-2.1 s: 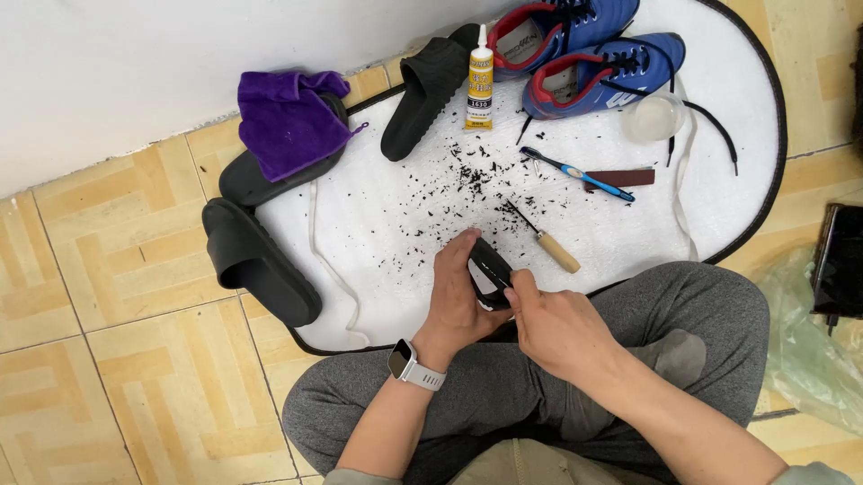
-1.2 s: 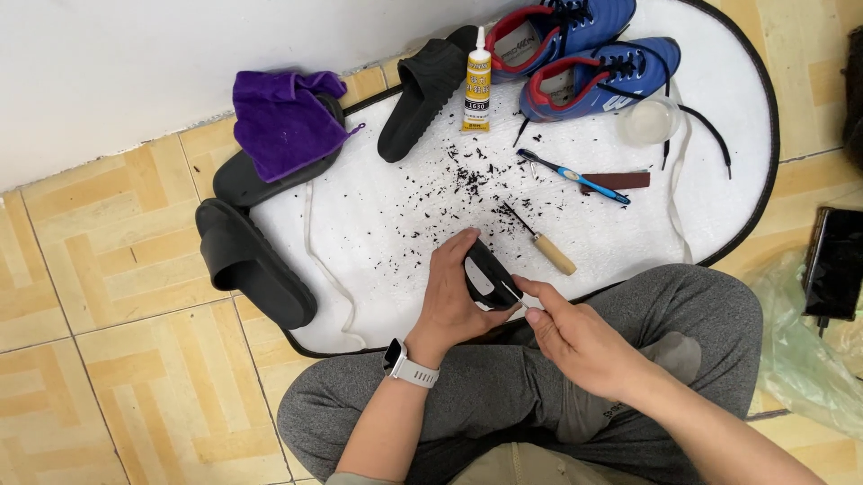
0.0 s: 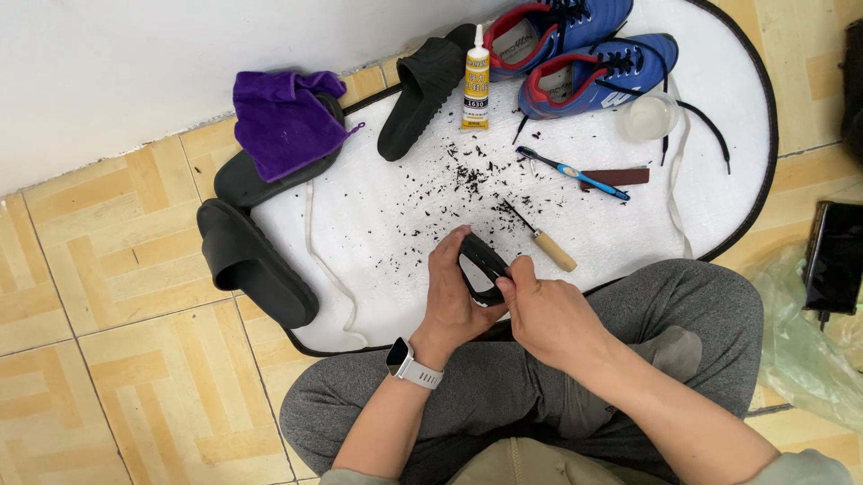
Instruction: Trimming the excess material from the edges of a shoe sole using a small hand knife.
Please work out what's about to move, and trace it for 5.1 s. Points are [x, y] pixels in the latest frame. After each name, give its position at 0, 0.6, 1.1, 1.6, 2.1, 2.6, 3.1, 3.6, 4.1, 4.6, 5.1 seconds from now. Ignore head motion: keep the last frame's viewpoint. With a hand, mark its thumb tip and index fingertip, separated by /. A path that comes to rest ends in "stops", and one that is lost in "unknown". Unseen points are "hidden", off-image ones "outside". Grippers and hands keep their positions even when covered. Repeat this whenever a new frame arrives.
black slide sandal: [483, 268] [497, 278] [495, 271] [470, 256] [476, 258] [475, 257] [481, 257] [482, 257] [492, 267] [481, 258] [482, 257]
small wooden-handled knife: [510, 280] [567, 343] [567, 332] [609, 340] [508, 293] [506, 292] [503, 288] [496, 285] [510, 292] [515, 304] [507, 299]
left hand: [513, 288]/[463, 233] [520, 299]/[486, 244] [513, 298]/[497, 239] [490, 292]/[472, 238] [504, 288]/[464, 230] [502, 288]/[462, 227] [506, 287]/[470, 233] [500, 288]/[473, 236] [507, 298]/[490, 246] [510, 292]/[472, 238] [506, 292]/[473, 235]
right hand: [502, 282]/[517, 290] [530, 301]/[528, 314] [539, 303]/[515, 296] [570, 331]/[524, 306] [516, 299]/[497, 272] [510, 297]/[494, 270] [505, 293]/[506, 279] [499, 291]/[512, 299] [515, 286]/[531, 317] [521, 308]/[506, 282] [514, 306]/[503, 277]

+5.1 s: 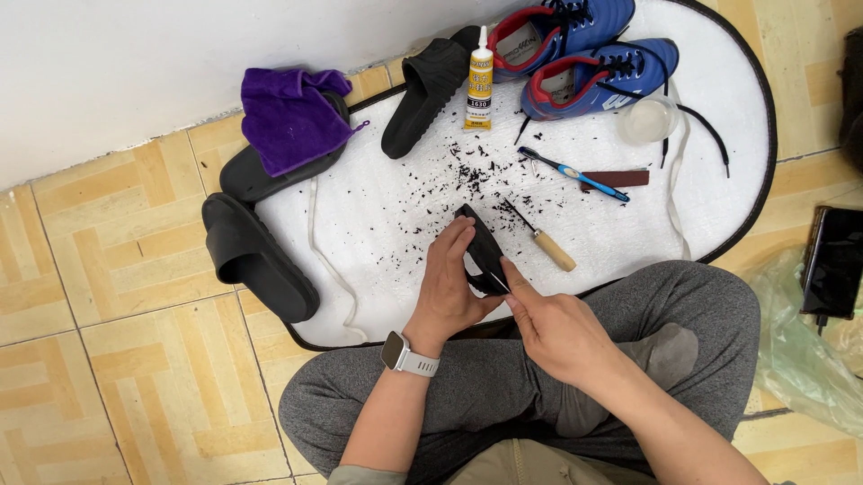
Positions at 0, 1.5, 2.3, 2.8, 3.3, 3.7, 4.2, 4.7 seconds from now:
black slide sandal: [483, 252] [438, 255] [437, 262] [423, 256] stops
small wooden-handled knife: [507, 292] [495, 326] [497, 309] [486, 320] [486, 321] [485, 310] [485, 319] [485, 332]
left hand: [506, 287]/[475, 229] [441, 278]/[416, 233] [451, 288]/[437, 250] [424, 287]/[410, 244] [431, 286]/[416, 247] [434, 279]/[420, 249] [428, 297]/[419, 254] [419, 294]/[408, 251]
right hand: [513, 299]/[504, 271] [503, 338]/[486, 286] [499, 321]/[497, 313] [493, 339]/[480, 287] [497, 339]/[483, 287] [489, 324]/[484, 277] [490, 329]/[472, 284] [493, 344]/[474, 300]

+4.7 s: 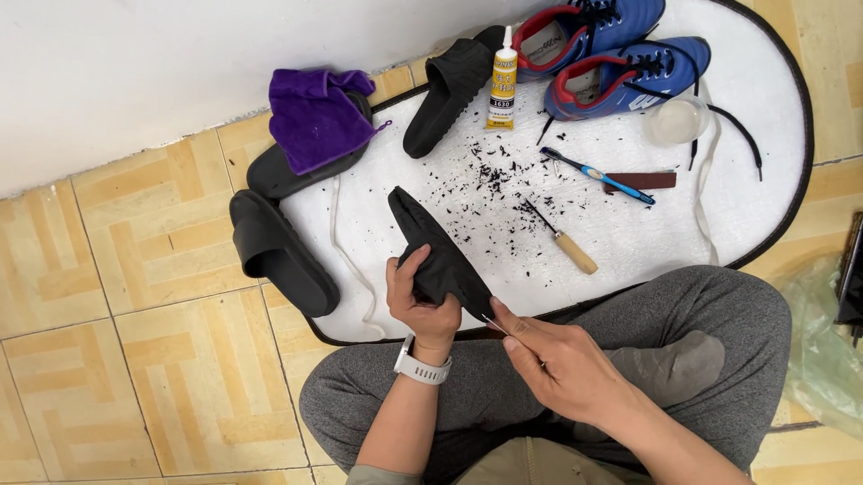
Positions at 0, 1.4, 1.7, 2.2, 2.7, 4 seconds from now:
small wooden-handled knife: [503, 333] [492, 322] [483, 317] [484, 313] [483, 302] [494, 316]
left hand: [438, 293]/[428, 250] [428, 276]/[419, 242] [432, 272]/[423, 240] [436, 276]/[427, 243] [439, 278]/[424, 244] [437, 285]/[425, 245]
right hand: [511, 345]/[493, 301] [502, 341]/[484, 291] [496, 341]/[480, 288] [497, 331]/[483, 281] [483, 315]/[486, 285] [503, 336]/[485, 285]

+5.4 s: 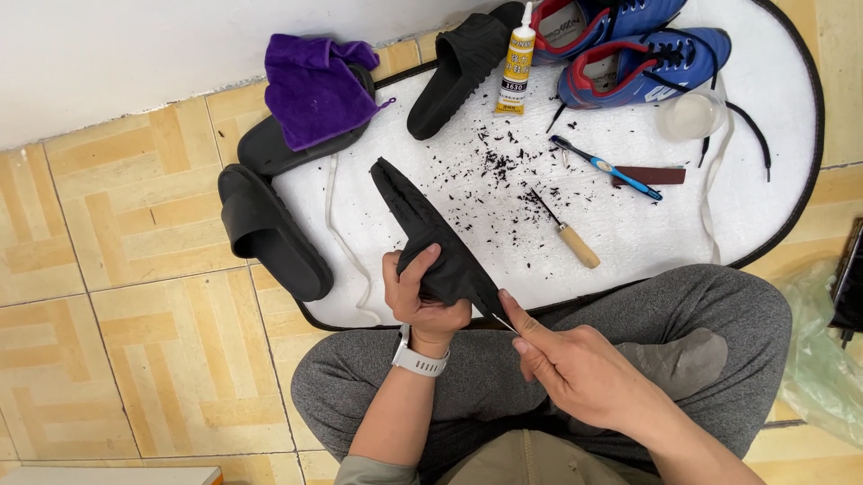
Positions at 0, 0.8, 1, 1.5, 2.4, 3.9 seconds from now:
small wooden-handled knife: [512, 330] [517, 331] [518, 331] [519, 323] [532, 323] [518, 311]
left hand: [442, 286]/[436, 250] [453, 287]/[445, 251] [448, 282]/[444, 249] [456, 280]/[449, 251] [455, 281]/[450, 250] [463, 279]/[452, 249]
right hand: [521, 349]/[501, 294] [523, 349]/[503, 293] [526, 350]/[507, 291] [522, 340]/[508, 286] [539, 336]/[524, 283] [527, 335]/[515, 280]

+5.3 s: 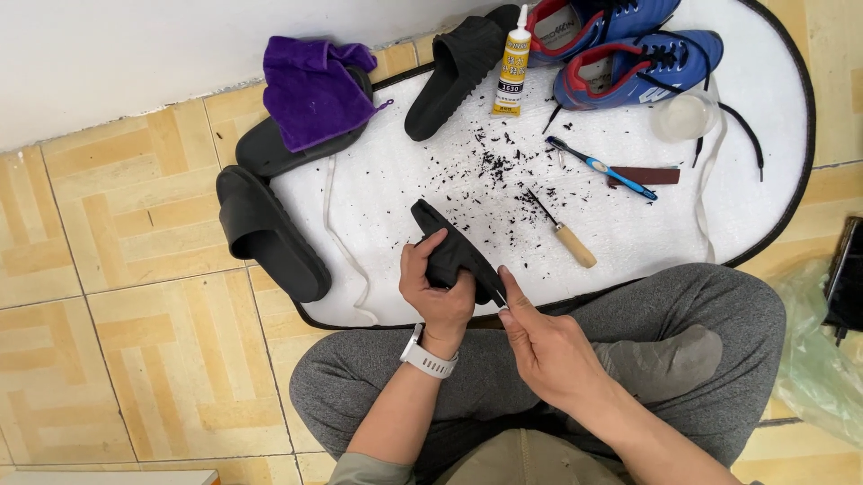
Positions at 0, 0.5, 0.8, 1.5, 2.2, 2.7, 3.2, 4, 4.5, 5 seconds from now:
black slide sandal: [457, 255] [464, 258] [469, 252] [462, 251] [467, 243] [452, 238] [442, 228] stops
small wooden-handled knife: [504, 306] [517, 293] [525, 276] [533, 306] [542, 290] [510, 293] [505, 264] [479, 246] stops
left hand: [455, 268]/[445, 233] [463, 272]/[451, 236] [459, 269]/[456, 229] [462, 273]/[458, 230] [472, 279]/[461, 236] [475, 276]/[418, 256] [435, 238]/[395, 223] [420, 213]/[424, 222] [421, 215]/[427, 218] [425, 216]/[434, 219]
right hand: [508, 323]/[505, 272] [514, 303]/[515, 273] [533, 285]/[504, 278] [498, 304]/[499, 279] [507, 310]/[507, 282] [493, 305]/[490, 294] [509, 248]/[467, 252] [487, 247]/[473, 245] [488, 249]/[467, 231] [483, 251]/[472, 232]

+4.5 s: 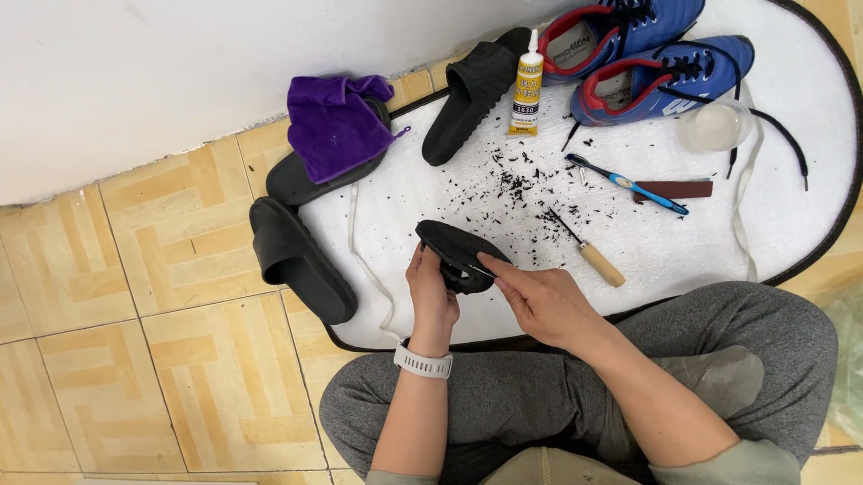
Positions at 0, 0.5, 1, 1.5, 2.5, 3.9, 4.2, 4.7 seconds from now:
black slide sandal: [461, 256] [463, 257] [464, 247] [469, 251] [483, 256] [484, 270] [474, 270] [469, 267]
small wooden-handled knife: [494, 276] [493, 277] [497, 268] [506, 275] [509, 275] [593, 194] [589, 193] [578, 211]
left hand: [438, 240]/[444, 242] [443, 241]/[451, 243] [484, 276]/[431, 212] [508, 282]/[441, 217] [520, 293]/[461, 226] [518, 306]/[459, 233] [510, 304]/[446, 231] [506, 301]/[440, 227]
right hand: [503, 278]/[481, 260] [498, 280]/[487, 260] [505, 273]/[492, 258] [518, 279]/[498, 267] [514, 276]/[516, 278] [603, 204]/[597, 201] [603, 211]/[608, 200] [577, 246]/[583, 240]

